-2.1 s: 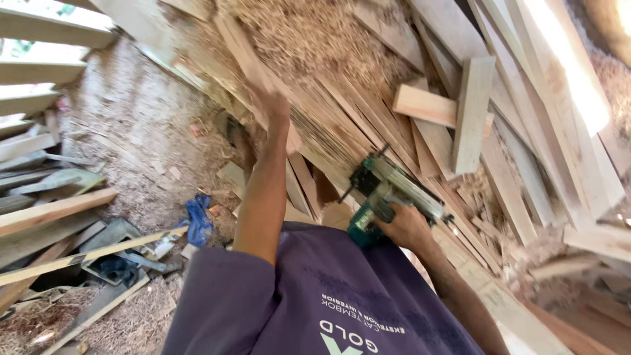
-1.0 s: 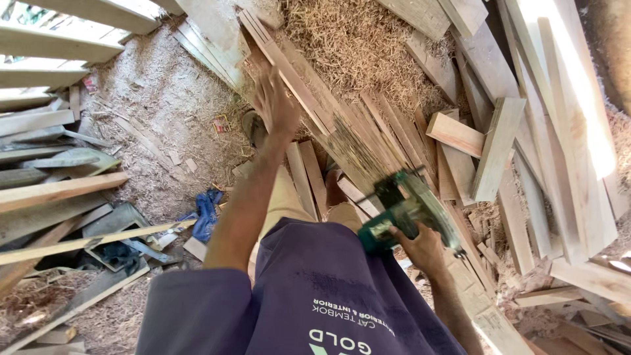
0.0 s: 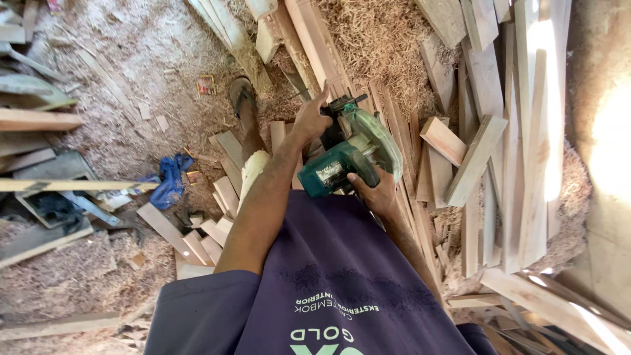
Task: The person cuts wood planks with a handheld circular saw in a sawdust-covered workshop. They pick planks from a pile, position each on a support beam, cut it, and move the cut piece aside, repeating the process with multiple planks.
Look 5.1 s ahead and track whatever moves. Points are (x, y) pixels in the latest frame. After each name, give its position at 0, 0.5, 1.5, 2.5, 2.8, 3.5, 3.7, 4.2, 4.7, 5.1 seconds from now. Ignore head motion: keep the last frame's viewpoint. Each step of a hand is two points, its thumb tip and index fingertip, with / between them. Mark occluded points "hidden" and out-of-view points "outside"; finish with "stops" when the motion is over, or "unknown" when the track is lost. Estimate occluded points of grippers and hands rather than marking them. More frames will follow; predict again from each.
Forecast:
teal circular saw: (353, 150) (343, 133) (332, 112) (330, 113) (354, 155) (380, 185) (377, 185) (368, 193) (373, 191) (367, 201)
short reddish plank: (315, 47) (315, 38) (308, 21) (309, 27) (316, 52) (316, 52) (316, 52) (322, 71) (449, 148) (449, 148)
short gray-brown plank: (442, 18) (442, 18) (442, 18) (442, 18) (442, 18) (442, 18) (442, 18) (442, 18) (442, 18) (425, 14)
left hand: (328, 121)/(327, 82) (326, 101)/(330, 77) (317, 79)/(325, 55) (317, 75)/(322, 52) (325, 133)/(322, 112) (273, 155)/(268, 163) (300, 112)/(292, 116) (337, 84)/(327, 81) (407, 75)/(399, 74) (432, 9)/(415, 16)
right hand: (350, 174)/(353, 173) (348, 154)/(353, 160) (336, 132)/(344, 139) (334, 130)/(342, 138) (354, 180)/(362, 180) (371, 204)/(373, 203) (369, 206)/(370, 203) (362, 209)/(365, 204) (364, 211)/(366, 207) (358, 222)/(363, 217)

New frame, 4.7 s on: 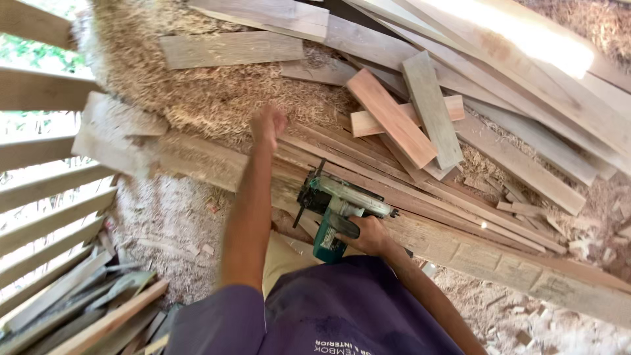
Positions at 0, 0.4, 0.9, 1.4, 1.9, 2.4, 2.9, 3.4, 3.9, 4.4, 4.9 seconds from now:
teal circular saw: (340, 209) (342, 221) (340, 210) (346, 202) (343, 196) (343, 196) (345, 195) (337, 203) (277, 209) (262, 205) (240, 198)
short gray-brown plank: (232, 49) (228, 57) (215, 172) (220, 159) (218, 163) (203, 169) (192, 158) (195, 147) (187, 147) (202, 142) (200, 138)
left hand: (276, 99)/(274, 102) (245, 40)/(246, 52) (235, 172)/(216, 179) (252, 168)/(223, 179) (257, 174)/(234, 176) (237, 167)/(200, 176) (222, 157)/(193, 169) (202, 140)/(176, 154) (254, 190)/(222, 164) (254, 178)/(227, 151) (237, 166)/(229, 149)
right hand: (339, 237)/(347, 227) (342, 250)/(351, 238) (344, 234)/(354, 227) (353, 224)/(363, 220) (354, 217)/(364, 214) (354, 216)/(365, 213) (357, 217)/(368, 215) (337, 225)/(352, 216) (279, 237)/(297, 225) (269, 228)/(283, 221) (251, 215)/(268, 214)

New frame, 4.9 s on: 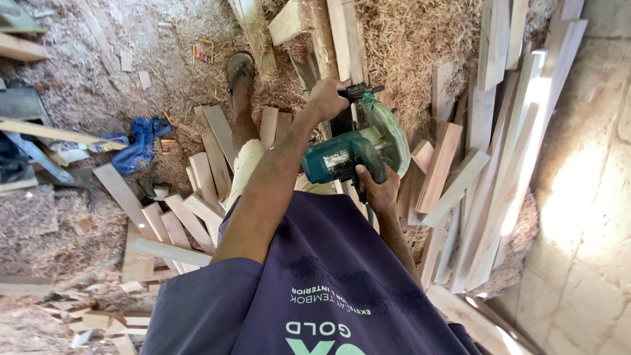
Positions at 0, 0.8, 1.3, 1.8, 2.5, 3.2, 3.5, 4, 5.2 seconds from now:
teal circular saw: (357, 143) (353, 121) (355, 132) (374, 213) (380, 213) (365, 175) (365, 169) (361, 149) (354, 121)
short gray-brown plank: (346, 47) (348, 26) (347, 35) (340, 63) (329, 47) (339, 57) (345, 59) (347, 52) (343, 27)
left hand: (345, 102)/(349, 82) (344, 78)/(352, 65) (341, 92)/(342, 85) (356, 39)/(315, 5) (329, 78)/(341, 83) (338, 135)/(336, 86) (343, 128)/(346, 83) (347, 106)/(351, 86) (341, 80)/(349, 60)
right hand: (358, 165)/(361, 174) (356, 142)/(360, 149) (355, 156)/(359, 164) (363, 234)/(367, 233) (374, 229)/(375, 227) (357, 196)/(357, 194) (361, 190)/(362, 193) (363, 168)/(367, 179) (358, 143)/(361, 151)

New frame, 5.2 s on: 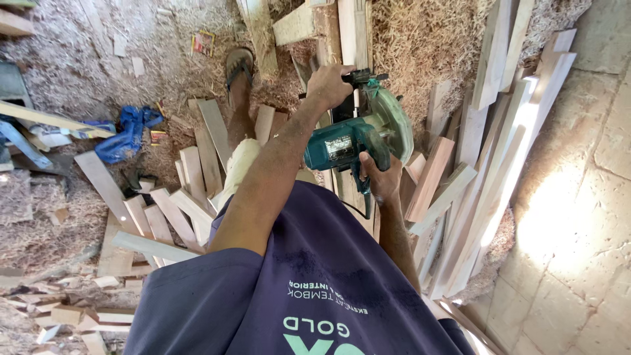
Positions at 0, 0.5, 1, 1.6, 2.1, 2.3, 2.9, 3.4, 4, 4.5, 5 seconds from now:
teal circular saw: (359, 132) (368, 196) (368, 206) (351, 204) (347, 210) (350, 209) (347, 212) (343, 210) (355, 199) (364, 203) (358, 181)
short gray-brown plank: (354, 39) (358, 77) (358, 77) (355, 86) (407, 158) (443, 214) stops
short pale yellow plank: (438, 110) (438, 110) (438, 110) (438, 110) (438, 110) (438, 110) (438, 110) (409, 96) (335, 87) (338, 54) (345, 50)
left hand: (346, 89)/(355, 70) (312, 145)/(306, 145) (237, 158)/(228, 164) (337, 84)/(310, 66) (382, 185)/(372, 177) (393, 176)/(386, 177) (423, 128)/(419, 132) (417, 88)/(404, 69) (343, 106)/(316, 80) (343, 68)/(314, 38) (335, 138)/(334, 87)
right hand: (362, 153)/(363, 161) (361, 214)/(361, 209) (354, 221)/(355, 219) (341, 220)/(341, 216) (338, 220)/(339, 215) (338, 219)/(338, 215) (332, 232)/(334, 228) (329, 230)/(332, 221) (350, 218)/(349, 219) (357, 219)/(358, 219) (348, 199)/(348, 203)

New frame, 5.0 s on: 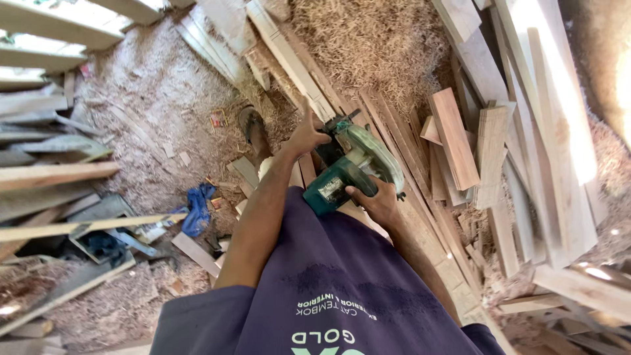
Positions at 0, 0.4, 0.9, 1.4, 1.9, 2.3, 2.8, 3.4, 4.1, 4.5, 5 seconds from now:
teal circular saw: (353, 168) (348, 161) (339, 145) (326, 132) (320, 123) (318, 121) (370, 176) (408, 205) (359, 172) (347, 168) (339, 163)
short pale yellow plank: (291, 61) (295, 63) (298, 63) (292, 51) (289, 44) (289, 44) (297, 61) (320, 90) (295, 68) (296, 73) (301, 75)
left hand: (325, 138)/(304, 95) (326, 130)/(311, 88) (322, 113)/(314, 85) (314, 100)/(314, 80) (309, 90)/(308, 72) (305, 89)/(307, 70) (313, 64)/(275, 57) (331, 97)/(341, 92) (311, 124)/(287, 86) (327, 146)/(306, 98) (321, 138)/(310, 94)
right hand: (348, 189)/(356, 192) (346, 181)/(355, 181) (344, 164)/(352, 170) (334, 148)/(344, 154) (324, 140)/(336, 147) (322, 136)/(334, 144) (366, 199)/(374, 196) (408, 220)/(412, 222) (359, 194)/(366, 194) (343, 191)/(351, 192) (341, 187)/(348, 188)

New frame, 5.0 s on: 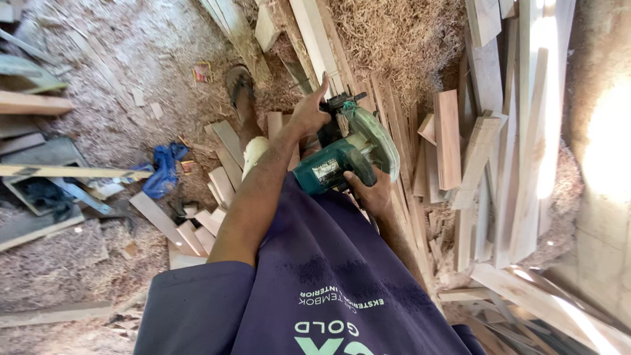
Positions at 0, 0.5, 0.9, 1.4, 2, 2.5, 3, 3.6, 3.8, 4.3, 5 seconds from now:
teal circular saw: (347, 148) (341, 135) (336, 118) (329, 106) (339, 124) (382, 184) (379, 182) (371, 191) (369, 191) (369, 191) (371, 184)
short pale yellow plank: (319, 47) (319, 42) (314, 25) (313, 15) (313, 42) (313, 42) (313, 42) (357, 90) (461, 164) stops
short whitish plank: (483, 21) (483, 21) (483, 21) (483, 21) (483, 21) (483, 21) (483, 21) (483, 21) (483, 21) (483, 21) (354, 53)
left hand: (327, 118)/(324, 69) (326, 96)/(330, 70) (322, 83)/(328, 59) (319, 71)/(325, 48) (324, 89)/(322, 60) (234, 154)/(232, 151) (276, 109)/(278, 109) (352, 94)/(341, 102) (370, 176)/(370, 162) (466, 58)/(439, 45) (294, 84)/(295, 78)
right hand: (347, 173)/(351, 175) (346, 153)/(353, 163) (341, 139)/(348, 150) (335, 124)/(343, 134) (342, 146)/(350, 156) (372, 202)/(378, 197) (373, 199)/(374, 199) (362, 206)/(363, 204) (359, 203)/(360, 202) (358, 208)/(360, 206) (365, 203)/(364, 198)

